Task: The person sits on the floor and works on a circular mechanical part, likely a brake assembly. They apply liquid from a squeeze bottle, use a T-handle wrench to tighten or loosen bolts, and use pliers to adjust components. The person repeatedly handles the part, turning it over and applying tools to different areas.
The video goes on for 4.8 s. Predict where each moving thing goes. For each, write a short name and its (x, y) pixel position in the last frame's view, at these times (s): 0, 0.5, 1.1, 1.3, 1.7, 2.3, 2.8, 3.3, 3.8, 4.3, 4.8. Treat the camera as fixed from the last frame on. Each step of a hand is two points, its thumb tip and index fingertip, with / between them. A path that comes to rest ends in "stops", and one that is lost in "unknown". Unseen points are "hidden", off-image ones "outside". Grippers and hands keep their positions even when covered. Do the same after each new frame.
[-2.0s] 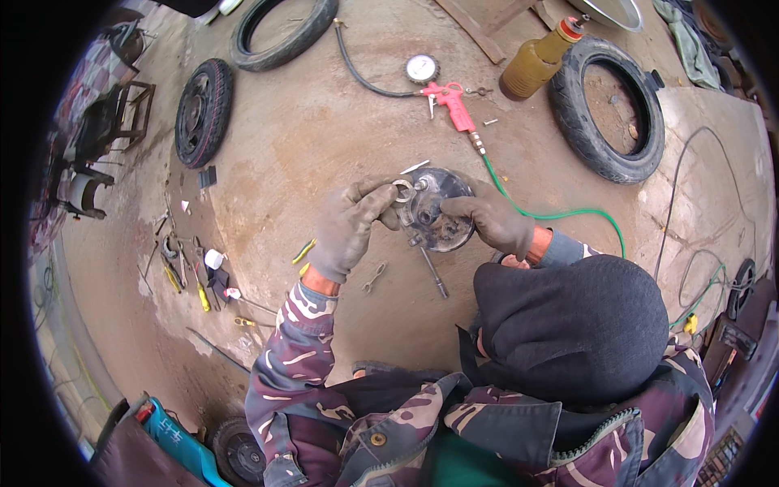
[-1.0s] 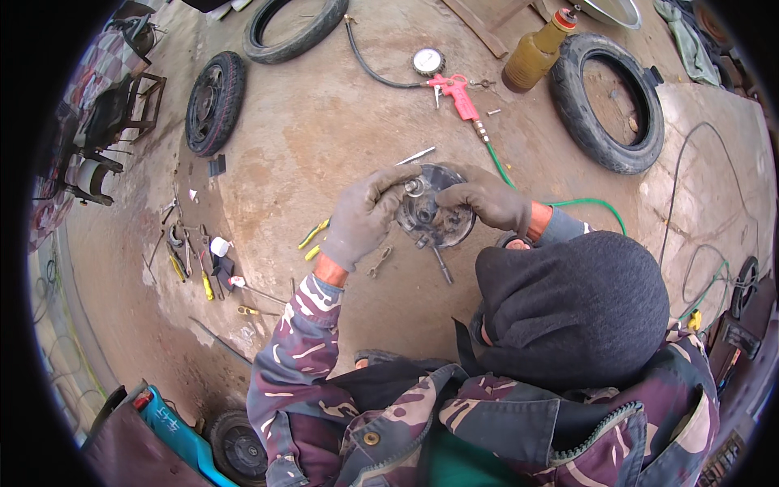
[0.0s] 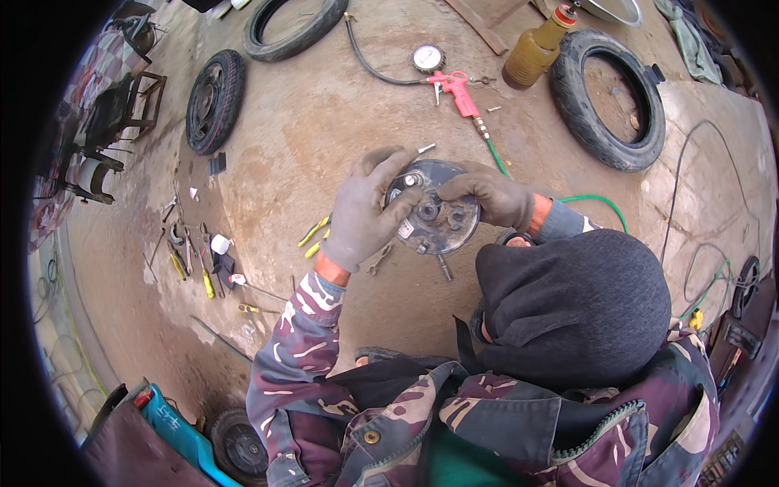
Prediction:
round metal brake backing plate: (432, 207) (435, 196) (425, 203) (423, 206) (422, 208) (423, 210) (421, 218) (420, 220) (434, 242) stops
silver brake lever arm: (381, 259) (383, 253) (347, 219) (353, 222) (352, 223) (353, 222) (375, 217) (361, 212) (387, 239) (394, 241) (392, 234)
left hand: (413, 191)/(410, 153) (380, 260)/(371, 250) (345, 218)/(359, 214) (349, 220)/(366, 215) (345, 222)/(368, 216) (348, 215)/(368, 215) (368, 217)/(378, 221) (353, 212)/(363, 213) (378, 235)/(384, 235) (386, 241)/(387, 238) (379, 233)/(382, 231)
right hand: (443, 190)/(422, 188) (451, 175)/(437, 176) (435, 206)/(423, 188) (433, 213)/(422, 191) (433, 214)/(421, 194) (436, 210)/(418, 202) (423, 203)/(409, 206) (425, 208)/(403, 197) (437, 229)/(415, 227) (438, 226)/(424, 233) (443, 218)/(434, 232)

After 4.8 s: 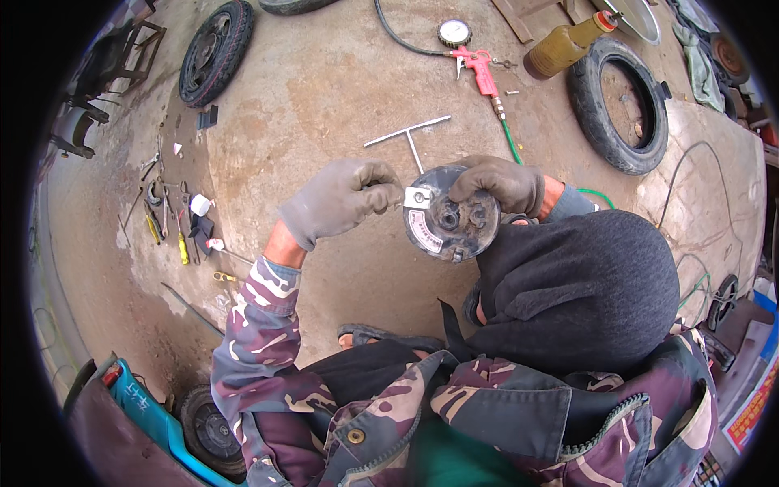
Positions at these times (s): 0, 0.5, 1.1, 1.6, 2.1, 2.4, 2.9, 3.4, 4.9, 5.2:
round metal brake backing plate: (450, 213) (451, 214) (461, 217) (461, 205) (476, 175) (478, 176) (476, 167) stops
silver brake lever arm: (410, 197) (409, 199) (417, 206) (423, 200) (445, 169) (449, 170) (455, 156) (458, 153) (462, 137) (462, 137)
yellow-green handled pliers: (324, 191) (324, 191) (324, 191) (324, 191) (324, 191) (324, 191) (324, 191) (324, 191) (437, 174) (441, 182)
left hand: (392, 196)/(393, 195) (396, 197)/(396, 192) (409, 209)/(408, 206) (408, 201)/(410, 197) (433, 172)/(429, 169) (437, 175)/(430, 171) (448, 165)/(435, 164) (448, 165)/(435, 162) (421, 210)/(419, 163) (421, 221)/(424, 173)
right hand: (458, 189)/(445, 203) (457, 199)/(438, 203) (461, 206)/(438, 202) (463, 197)/(446, 195) (472, 166)/(459, 166) (473, 171)/(462, 163) (481, 158)/(479, 131) (465, 172)/(460, 152) stops

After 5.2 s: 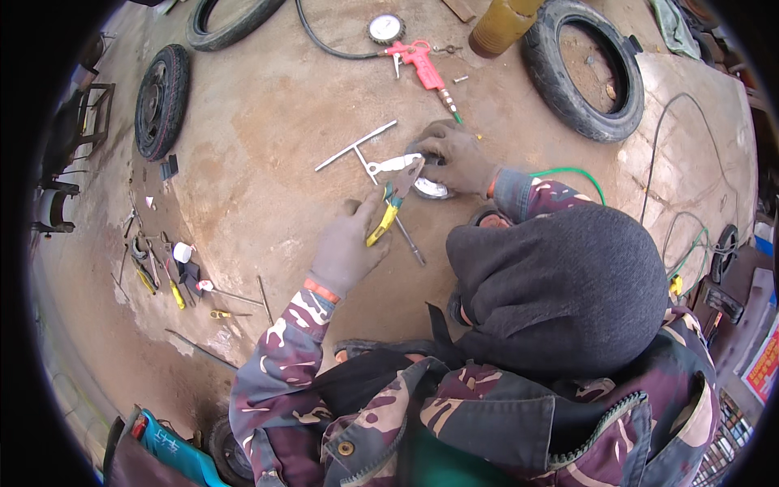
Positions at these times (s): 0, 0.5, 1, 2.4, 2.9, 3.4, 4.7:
round metal brake backing plate: (433, 168) (434, 167) (431, 170) (433, 169) (432, 169) (433, 168) (426, 141)
silver brake lever arm: (392, 164) (392, 164) (392, 164) (392, 164) (392, 164) (392, 164) (421, 175)
yellow-green handled pliers: (394, 197) (395, 182) (387, 193) (386, 183) (387, 189) (327, 192) (318, 209)
left hand: (384, 238)/(377, 189) (384, 229)/(371, 175) (380, 229)/(374, 177) (384, 230)/(370, 169) (384, 225)/(376, 172) (332, 205)/(329, 211) (425, 170)/(426, 186)
right hand: (419, 173)/(415, 153) (419, 171)/(414, 150) (420, 172)/(416, 151) (421, 169)/(421, 152) (420, 169)/(420, 150) (423, 169)/(415, 152) (429, 187)/(424, 205)

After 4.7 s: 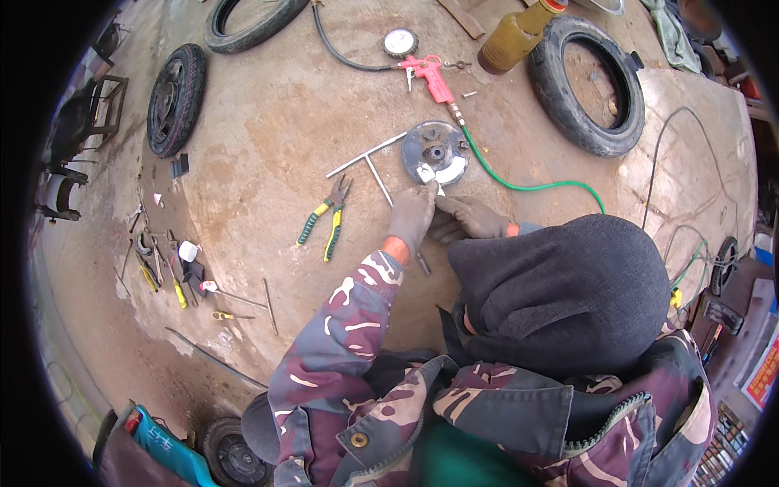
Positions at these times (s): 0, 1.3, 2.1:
left hand: (433, 182)/(433, 197) (426, 181)/(417, 189) (427, 179)/(421, 185)
right hand: (437, 198)/(431, 215) (431, 193)/(422, 205) (441, 188)/(427, 191)

